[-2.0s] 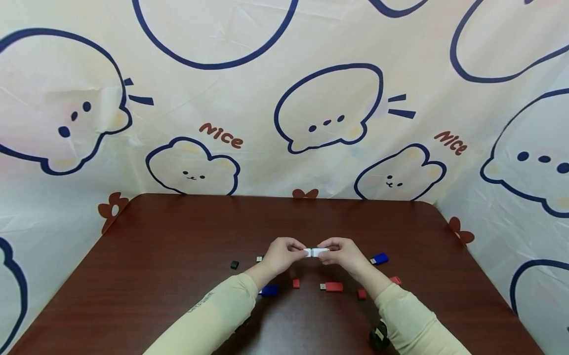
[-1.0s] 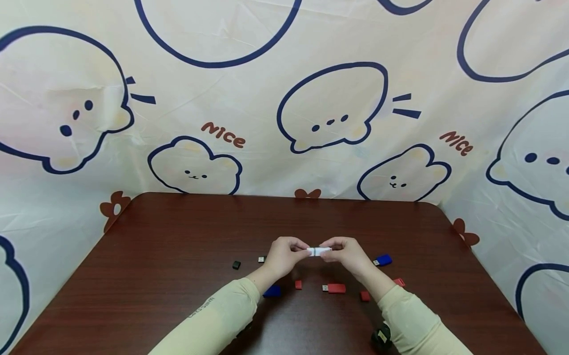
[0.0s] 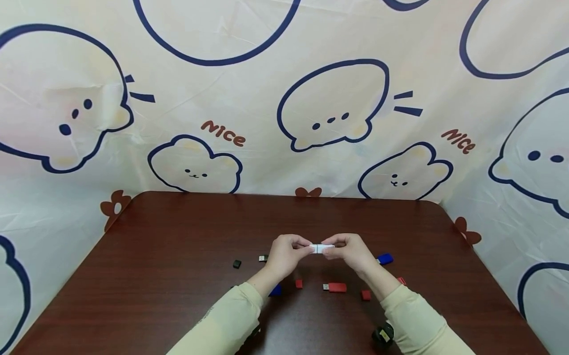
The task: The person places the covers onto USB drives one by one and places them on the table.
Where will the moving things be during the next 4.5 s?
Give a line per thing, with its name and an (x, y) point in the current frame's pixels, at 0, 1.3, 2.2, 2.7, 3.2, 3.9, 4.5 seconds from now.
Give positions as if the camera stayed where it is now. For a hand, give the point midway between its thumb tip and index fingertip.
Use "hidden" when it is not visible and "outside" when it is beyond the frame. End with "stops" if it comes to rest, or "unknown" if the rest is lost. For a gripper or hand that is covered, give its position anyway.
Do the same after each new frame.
left hand: (308, 249) (305, 252) (304, 251) (302, 254) (301, 260) stops
right hand: (317, 248) (316, 251) (316, 252) (316, 254) (317, 258) (318, 259) (325, 260)

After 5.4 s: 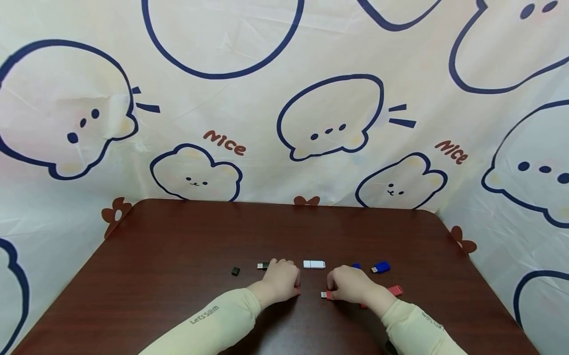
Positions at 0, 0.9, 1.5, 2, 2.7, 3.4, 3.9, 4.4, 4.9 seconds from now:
red USB drive: (332, 295) (331, 287) (325, 274) stops
red USB cap: (298, 291) (299, 285) (304, 273) stops
left hand: (291, 293) (292, 287) (299, 275) stops
right hand: (325, 295) (324, 291) (316, 276) (316, 273) (312, 272) (311, 273) stops

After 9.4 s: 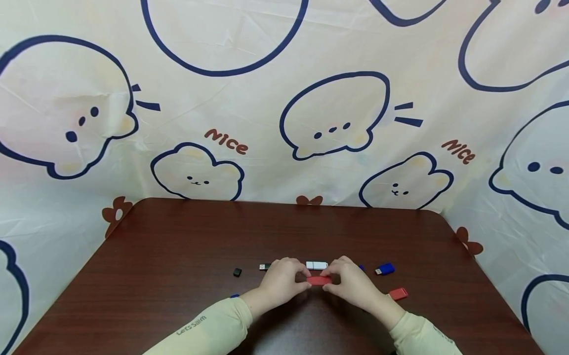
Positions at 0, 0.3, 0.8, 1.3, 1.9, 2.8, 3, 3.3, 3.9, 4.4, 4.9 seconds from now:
red USB drive: (322, 281) (321, 282) (322, 288) (322, 291) (322, 294) (320, 293) (326, 295) stops
red USB cap: (310, 280) (309, 281) (310, 288) (312, 291) (311, 293) (310, 293) (309, 294) (309, 294) (309, 294) (309, 294) hidden
left hand: (305, 282) (303, 283) (305, 290) (305, 294) (305, 296) (304, 296) (305, 294) (322, 280) (355, 275) (356, 270) (357, 264)
right hand: (315, 283) (316, 284) (319, 290) (319, 293) (320, 294) (320, 294) (327, 283) (356, 271) (376, 272) (378, 273) (381, 274)

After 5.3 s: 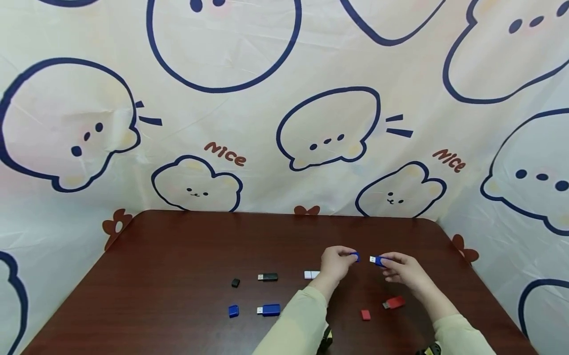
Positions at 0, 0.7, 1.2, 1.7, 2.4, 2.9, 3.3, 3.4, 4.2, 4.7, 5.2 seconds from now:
blue USB drive: (380, 261) (372, 251) (365, 252) (361, 254) (358, 257) stops
left hand: (352, 255) (342, 250) (338, 250) (339, 252) stops
right hand: (372, 260) (369, 250) (361, 249) (355, 250) (353, 253) (351, 252) (351, 251) (351, 251) stops

